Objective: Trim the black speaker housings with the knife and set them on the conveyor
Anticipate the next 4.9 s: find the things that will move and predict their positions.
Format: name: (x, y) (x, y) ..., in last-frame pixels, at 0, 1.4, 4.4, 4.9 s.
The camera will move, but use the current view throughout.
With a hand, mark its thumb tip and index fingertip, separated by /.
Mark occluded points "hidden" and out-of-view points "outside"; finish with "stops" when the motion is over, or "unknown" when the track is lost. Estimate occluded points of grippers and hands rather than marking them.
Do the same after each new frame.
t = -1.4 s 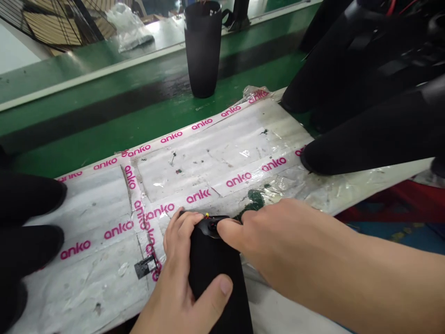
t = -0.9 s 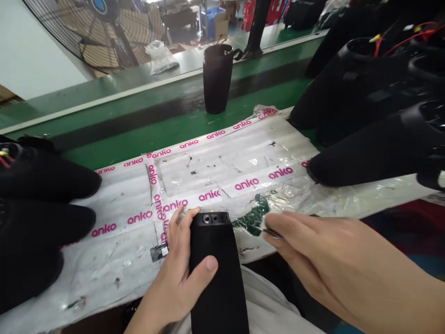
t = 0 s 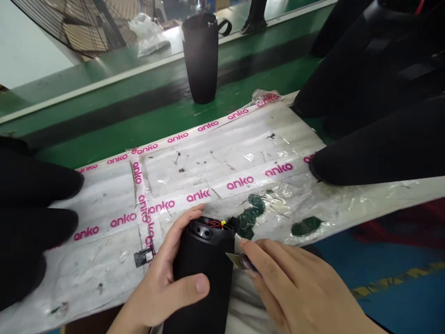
blue utility knife: (247, 265) (239, 254) hidden hidden
black speaker housing: (203, 276) (212, 273) (95, 108) (54, 128)
black speaker housing: (202, 58) (202, 58) (202, 58) (153, 60)
left hand: (206, 276)/(197, 214) (223, 272)/(216, 214) (112, 82)/(100, 77) (159, 58)/(143, 41)
right hand: (263, 263)/(241, 247) (259, 245)/(237, 239) unknown

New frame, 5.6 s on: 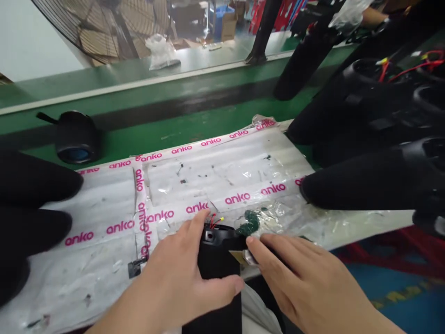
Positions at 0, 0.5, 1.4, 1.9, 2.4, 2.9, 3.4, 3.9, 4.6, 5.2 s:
blue utility knife: (250, 257) (262, 250) (295, 246) (280, 255) (273, 270) (267, 283) (254, 263) (269, 260) (253, 236) (268, 273)
black speaker housing: (220, 276) (227, 272) (230, 271) (230, 276) (244, 277) (220, 276) (221, 273) (221, 273) (221, 274) (221, 278)
left hand: (225, 271)/(209, 209) (229, 274)/(230, 218) (235, 267)/(240, 236) (236, 278)/(229, 213) (260, 301)/(230, 220) (234, 279)/(218, 228) (224, 281)/(225, 223) (225, 278)/(228, 227) (235, 271)/(224, 224) (198, 259)/(193, 205)
right hand: (275, 255)/(246, 243) (272, 248)/(245, 238) (314, 282)/(273, 253) (258, 258)/(252, 236) unknown

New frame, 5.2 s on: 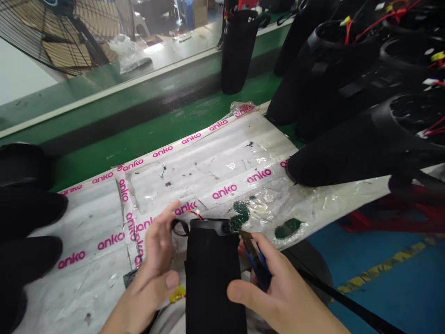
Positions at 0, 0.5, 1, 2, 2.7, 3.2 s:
blue utility knife: (259, 263) (299, 282) (270, 284) (238, 274) (254, 266) (287, 284)
black speaker housing: (214, 276) (246, 284) (211, 291) (206, 288) (213, 285) (208, 289)
left hand: (180, 266)/(171, 210) (224, 282)/(214, 215) (228, 330)/(209, 226) (223, 320)/(209, 228) (220, 307)/(218, 233) (222, 296)/(209, 229)
right hand: (227, 276)/(235, 243) (267, 258)/(268, 244) (249, 286)/(243, 260) (262, 264)/(237, 256) (264, 282)/(239, 267) (262, 289)/(255, 274)

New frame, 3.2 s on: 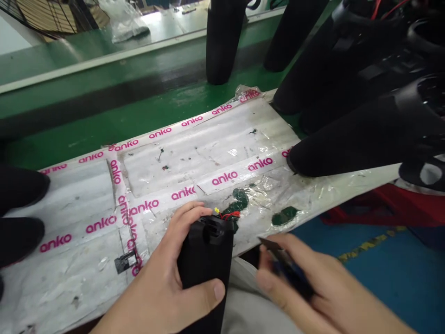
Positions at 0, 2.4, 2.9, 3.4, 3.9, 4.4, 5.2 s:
blue utility knife: (286, 265) hidden hidden (262, 243) (248, 226) (247, 232) (253, 230)
black speaker housing: (206, 271) (50, 123) stops
black speaker housing: (225, 39) outside (204, 239) (213, 254) (217, 254) (217, 255) (222, 250)
left hand: (220, 277)/(210, 212) (195, 22)/(182, 7) (215, 233)/(188, 203) (222, 247)/(203, 216) (220, 260)/(220, 209) (220, 259)/(225, 231) (224, 249)/(230, 230)

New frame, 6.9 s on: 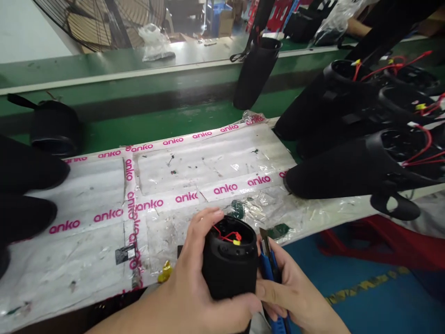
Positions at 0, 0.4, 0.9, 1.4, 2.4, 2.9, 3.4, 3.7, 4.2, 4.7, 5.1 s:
blue utility knife: (271, 276) (248, 270) (233, 245) (248, 237) (256, 251) (281, 275) (282, 266) (247, 247) (243, 247) (248, 247) (257, 247)
black speaker housing: (229, 269) (209, 268) (215, 256) (219, 246) (214, 256) (233, 270) (211, 265) (212, 261) (216, 249) (219, 250) (227, 251)
left hand: (250, 294)/(218, 210) (216, 257)/(202, 208) (217, 261)/(221, 213) (216, 258)/(226, 211) (209, 237)/(205, 196) (235, 258)/(219, 207) (229, 261)/(216, 206) (234, 270)/(222, 206) (235, 270)/(224, 204) (226, 266)/(233, 216) (237, 256)/(243, 219)
right hand: (251, 280)/(250, 257) (226, 249)/(232, 248) (255, 248)/(233, 236) (264, 252)/(239, 231) (230, 260)/(235, 240) (255, 254)/(255, 248) (262, 254)/(254, 247) (266, 243)/(243, 233) (268, 242)/(241, 234) (262, 248)/(242, 237) (254, 265)/(244, 245)

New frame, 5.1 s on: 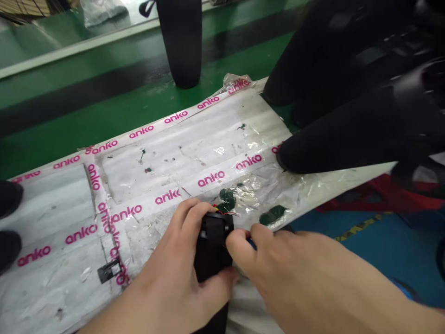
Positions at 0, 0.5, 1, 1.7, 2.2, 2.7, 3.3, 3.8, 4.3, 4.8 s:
blue utility knife: (249, 245) (236, 248) (223, 250) (228, 248) (239, 245) (256, 257) (257, 289) (213, 257) (206, 252) (215, 244)
black speaker housing: (212, 264) (200, 280) (202, 270) (205, 270) (211, 271) (203, 278) (205, 277) (190, 271) (187, 265) (189, 260)
left hand: (225, 264)/(227, 222) (218, 258)/(202, 217) (215, 265)/(204, 221) (221, 266)/(215, 222) (219, 263)/(228, 221) (214, 271)/(214, 212) (211, 274)/(198, 221) (197, 273)/(182, 215) (198, 271)/(183, 212) (194, 274)/(183, 212)
right hand: (247, 266)/(234, 246) (296, 272)/(261, 260) (253, 252)/(225, 244) (257, 255)/(227, 241) (264, 258)/(244, 258) (266, 260)/(251, 254) (222, 263)/(220, 236) (242, 266)/(208, 249) (240, 264)/(206, 244) (242, 257)/(220, 254)

